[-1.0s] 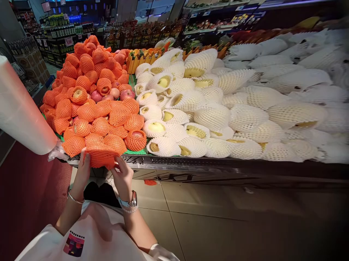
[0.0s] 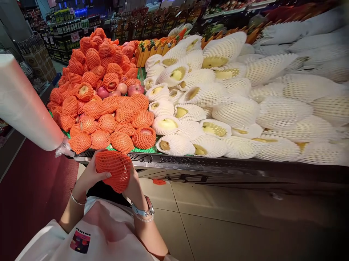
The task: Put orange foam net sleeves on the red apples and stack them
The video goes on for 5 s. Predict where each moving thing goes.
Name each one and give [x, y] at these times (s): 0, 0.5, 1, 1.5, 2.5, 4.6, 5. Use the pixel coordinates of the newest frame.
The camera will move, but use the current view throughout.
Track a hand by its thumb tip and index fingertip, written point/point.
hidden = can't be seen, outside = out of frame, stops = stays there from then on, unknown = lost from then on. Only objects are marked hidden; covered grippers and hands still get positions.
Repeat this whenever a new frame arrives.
apple in orange foam net: [113, 169] [100, 158] [113, 167] [112, 170] [47, 89] [61, 94] hidden
left hand: [111, 173]/[107, 150] [99, 161]/[94, 150] [111, 176]/[108, 155] [113, 191]/[107, 150] [58, 91]/[39, 90] [65, 104]/[70, 99] [98, 143]/[102, 139]
right hand: [111, 174]/[116, 160] [123, 163]/[126, 150] [105, 177]/[120, 155] [104, 182]/[115, 158] [145, 188]/[141, 180] unknown

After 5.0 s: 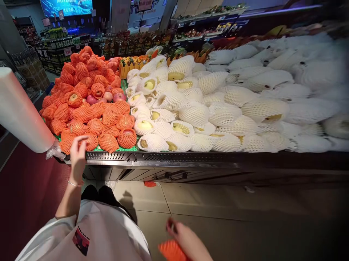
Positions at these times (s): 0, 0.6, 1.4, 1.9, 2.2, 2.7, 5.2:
orange foam net sleeve: hidden [120, 178] [135, 179] [120, 180] [105, 162] [111, 166] [143, 175]
orange foam net sleeve: hidden [109, 202] [106, 209] [109, 168] hidden hidden hidden
left hand: [86, 141]/[90, 138] [120, 169]/[123, 163] [118, 195]/[117, 200] [117, 173]/[115, 172] [98, 160]/[96, 160] [101, 158]/[100, 157] [126, 194]/[125, 189]

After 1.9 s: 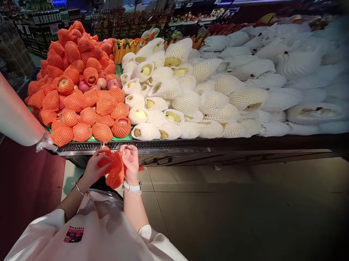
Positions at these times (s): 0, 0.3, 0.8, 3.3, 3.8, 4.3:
orange foam net sleeve: [115, 170] [99, 153] [106, 156] [138, 164] [135, 166] [123, 172]
orange foam net sleeve: [104, 158] hidden hidden hidden [102, 167] [99, 143]
left hand: [112, 163]/[110, 162] [92, 151]/[91, 152] [96, 149]/[95, 148] [122, 183]/[120, 178] [96, 153]/[100, 150] [82, 133]/[86, 136]
right hand: [123, 154]/[128, 147] [132, 154]/[130, 149] [115, 164]/[115, 167] [152, 156]/[146, 142] [135, 169]/[136, 135] [141, 178]/[112, 148]

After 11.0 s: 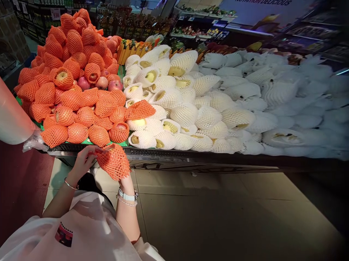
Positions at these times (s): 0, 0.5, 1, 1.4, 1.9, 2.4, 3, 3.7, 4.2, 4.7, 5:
orange foam net sleeve: [113, 161] [115, 157] [108, 152] [112, 156] [114, 165] [105, 152] [95, 131] [98, 116] stops
orange foam net sleeve: [140, 110] [140, 110] [140, 110] [140, 110] [140, 110] [140, 110] [140, 110] [140, 110] [138, 111] [101, 149] [95, 151]
left hand: [96, 153]/[95, 155] [107, 158]/[103, 146] [98, 151]/[96, 147] [100, 152]/[96, 148] [106, 172]/[110, 148] [103, 155]/[98, 144] [86, 137]/[84, 130] [96, 143]/[95, 133] [103, 151]/[106, 144] [97, 153]/[93, 140] [87, 152]/[85, 144]

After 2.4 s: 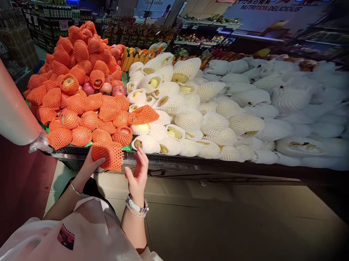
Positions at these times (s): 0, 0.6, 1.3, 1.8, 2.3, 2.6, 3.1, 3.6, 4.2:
orange foam net sleeve: [107, 155] [99, 134] [101, 120] stops
orange foam net sleeve: [143, 115] [143, 115] [143, 115] [141, 115] [104, 151] [98, 153] [111, 158] [108, 151] [104, 164]
left hand: [106, 158]/[101, 147] [89, 140]/[87, 133] [99, 146]/[99, 136] [106, 154]/[109, 147] [100, 156]/[97, 143] [90, 154]/[89, 146] [96, 154]/[94, 139] [98, 153]/[105, 158] [103, 166]/[104, 152]
right hand: [123, 164]/[129, 150] [97, 145]/[99, 122] [105, 127]/[111, 109] [148, 118]/[150, 116] [118, 149]/[115, 144] [112, 155]/[117, 138] [122, 154]/[124, 153] [115, 157]/[119, 156] [110, 168]/[105, 168]

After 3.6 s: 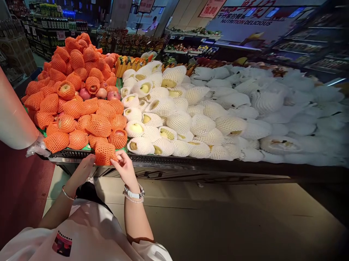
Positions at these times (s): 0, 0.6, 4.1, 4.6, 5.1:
orange foam net sleeve: [105, 153] [101, 166] hidden hidden [107, 168]
red apple: [113, 96] [113, 96] [92, 148] [99, 157] [98, 164]
left hand: [94, 155]/[102, 160] [100, 168]/[101, 155] [79, 140]/[95, 142] [100, 156]/[102, 148] [99, 157]/[99, 153]
right hand: [111, 158]/[115, 158] [107, 169]/[102, 170] unknown

